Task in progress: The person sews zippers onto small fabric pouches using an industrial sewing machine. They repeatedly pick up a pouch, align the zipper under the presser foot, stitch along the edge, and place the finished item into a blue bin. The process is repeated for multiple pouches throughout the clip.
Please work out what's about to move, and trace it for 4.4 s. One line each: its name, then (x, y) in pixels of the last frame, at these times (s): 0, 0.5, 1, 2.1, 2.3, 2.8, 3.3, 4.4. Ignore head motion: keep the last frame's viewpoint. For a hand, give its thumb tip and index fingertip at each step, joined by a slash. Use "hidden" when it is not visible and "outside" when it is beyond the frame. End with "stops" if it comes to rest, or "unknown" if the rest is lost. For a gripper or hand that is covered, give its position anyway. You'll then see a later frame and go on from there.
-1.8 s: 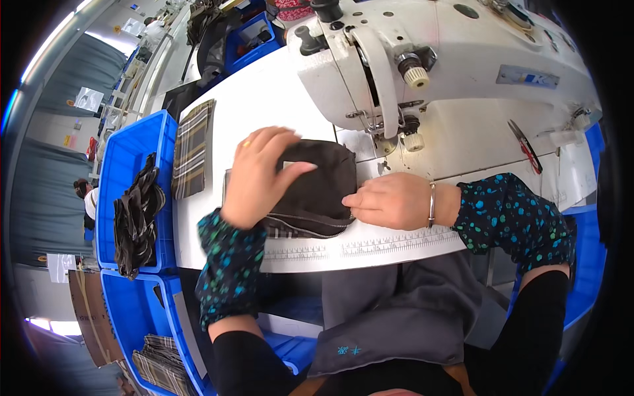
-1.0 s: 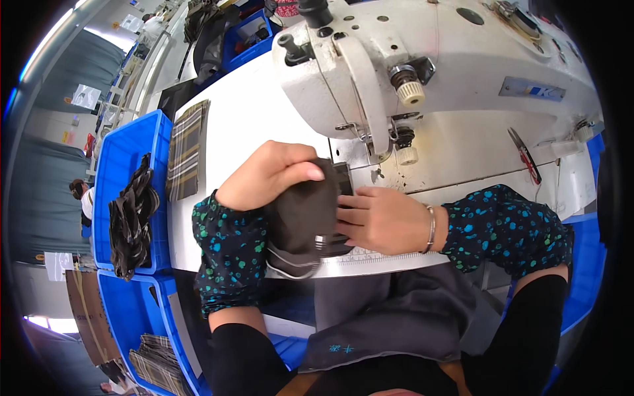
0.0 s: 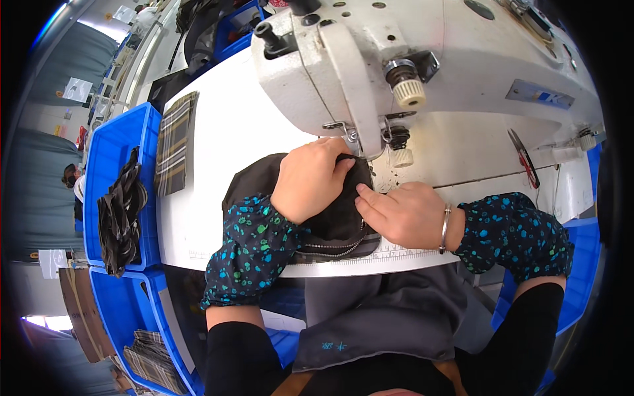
dark zippered fabric pouch with plaid lining: (303, 208) (303, 207) (302, 206) (300, 176) (294, 177) (299, 181) (294, 162) (289, 159)
left hand: (348, 162)/(343, 157) (346, 156)/(341, 151) (348, 158)/(341, 153) (355, 166)/(342, 138) (346, 222)/(356, 187) (360, 208)/(366, 193) (358, 173)/(360, 162) (345, 186)/(362, 166)
right hand: (378, 218)/(366, 203) (379, 210)/(369, 191) (383, 210)/(371, 190) (377, 186)/(368, 167) (381, 207)/(375, 189) (381, 240)/(370, 219) (380, 205)/(372, 185) (376, 206)/(370, 188)

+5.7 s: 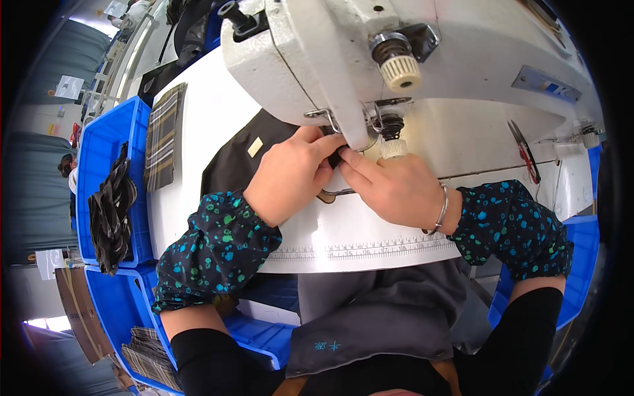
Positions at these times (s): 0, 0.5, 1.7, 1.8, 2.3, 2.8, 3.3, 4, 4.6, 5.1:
dark zippered fabric pouch with plaid lining: (272, 163) (284, 186) (301, 199) (301, 200) (302, 203) (306, 193) (308, 195) (304, 167) (299, 167) (303, 158)
left hand: (321, 166)/(338, 140) (334, 181)/(347, 146) (331, 172)/(355, 150) (330, 175)/(355, 152) (340, 177)/(354, 157) (342, 180)/(353, 166) (340, 203)/(360, 187) (338, 167)/(348, 141) (260, 111)/(238, 112) (350, 193)/(375, 164)
right hand: (361, 184)/(359, 171) (367, 185)/(362, 172) (366, 182)/(368, 177) (368, 188)/(375, 184) (368, 224)/(368, 212) (371, 224)/(373, 211) (374, 245)/(373, 225) (371, 202)/(358, 183) (369, 211)/(379, 209) (380, 200)/(375, 193)

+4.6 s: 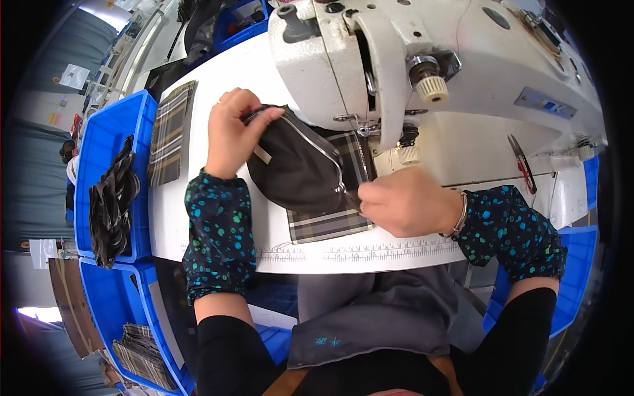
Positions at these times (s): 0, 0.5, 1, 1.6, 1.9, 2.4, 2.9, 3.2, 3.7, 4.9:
dark zippered fabric pouch with plaid lining: (309, 170) (314, 161) (313, 158) (316, 161) (317, 162) (313, 144) (308, 132) (307, 135) (307, 137) (292, 162)
left hand: (273, 113)/(251, 112) (357, 197)/(383, 170) (356, 200)/(362, 192) (345, 219)/(360, 205) (351, 221)/(365, 207) (352, 187)/(362, 174) (339, 181)/(349, 162) (342, 180)/(355, 164) (342, 179)/(356, 160) (338, 192)/(357, 158)
right hand: (374, 216)/(384, 214) (385, 205)/(381, 197) (384, 209)/(385, 206) (384, 237)/(381, 224) (384, 240)/(380, 224) (382, 205)/(367, 184) (382, 191)/(365, 168) (378, 194)/(370, 180) (379, 190)/(374, 180) (371, 206)/(358, 186)

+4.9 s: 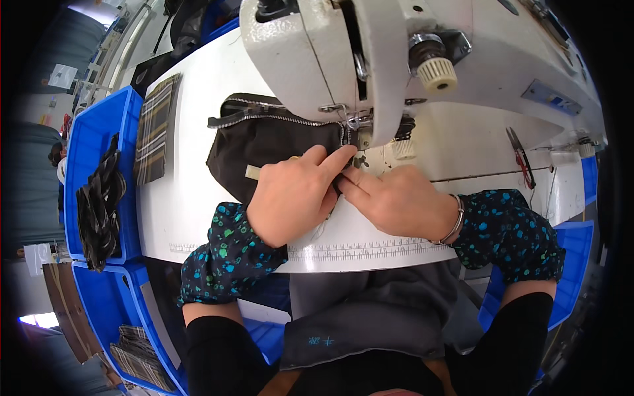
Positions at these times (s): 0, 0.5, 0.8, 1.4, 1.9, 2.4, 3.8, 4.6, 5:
left hand: (326, 186)/(347, 151) (330, 184)/(343, 152) (330, 170)/(334, 144) (351, 163)/(352, 151) (331, 173)/(351, 145) (330, 177)/(345, 155) (340, 183)/(348, 162) (335, 178)/(346, 160) (339, 187)/(349, 165)
right hand: (362, 201)/(348, 180) (352, 215)/(352, 179) (361, 196)/(350, 175) (367, 194)/(363, 179) (368, 191)/(365, 177) (370, 201)/(360, 179) (366, 211)/(358, 191) (362, 204)/(348, 182) (362, 216)/(356, 194)

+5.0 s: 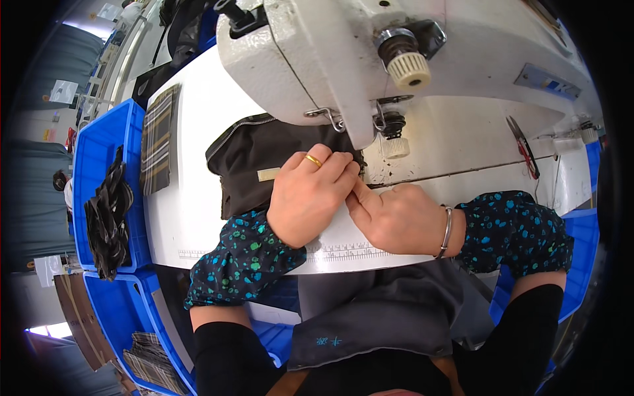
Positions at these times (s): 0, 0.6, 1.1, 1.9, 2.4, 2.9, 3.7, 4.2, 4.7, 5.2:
dark zippered fabric pouch with plaid lining: (282, 162) (277, 146) (276, 143) (294, 195) (299, 197) (306, 203) (307, 193) (307, 192) (309, 176) (304, 150)
left hand: (342, 187)/(350, 165) (330, 158)/(345, 136) (335, 158)/(345, 135) (334, 170)/(337, 147) (314, 173)/(333, 149) (344, 179)/(352, 160) (340, 194)/(350, 167) (328, 217)/(354, 190) (330, 194)/(355, 166) (324, 158)/(340, 136)
right hand: (366, 214)/(358, 194) (364, 186)/(352, 165) (366, 185)/(353, 163) (357, 200)/(354, 188) (355, 220)/(360, 209) (363, 221)/(359, 201) (364, 226)/(360, 212) (372, 238)/(372, 222) (377, 210)/(371, 192) (373, 185)/(362, 173)

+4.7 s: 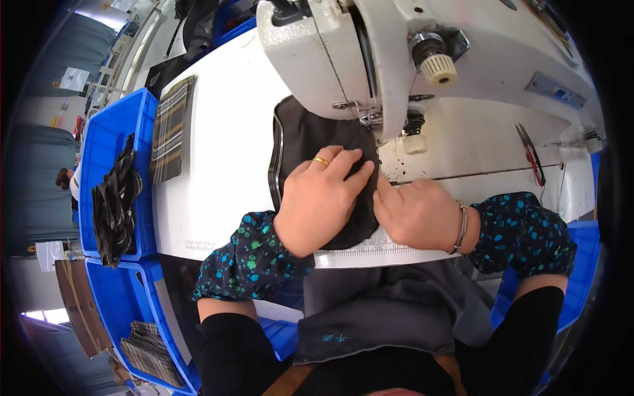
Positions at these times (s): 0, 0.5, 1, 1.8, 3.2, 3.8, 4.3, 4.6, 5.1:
dark zippered fabric pouch with plaid lining: (323, 171) (319, 146) (316, 139) (320, 144) (310, 176) (565, 267) hidden hidden hidden
left hand: (343, 190)/(369, 163) (339, 154)/(356, 133) (337, 190)/(352, 172) (346, 208)/(362, 197) (359, 231)/(379, 216) (335, 231)/(339, 222) (257, 190)/(251, 174) (180, 154)/(178, 152) (193, 156)/(183, 155)
right hand: (388, 209)/(383, 190) (385, 184)/(375, 171) (381, 200)/(374, 188) (384, 218)/(390, 214) (373, 201)/(380, 171) (569, 293)/(580, 274) (554, 236)/(556, 234) (481, 217)/(482, 214) (427, 244)/(427, 243)

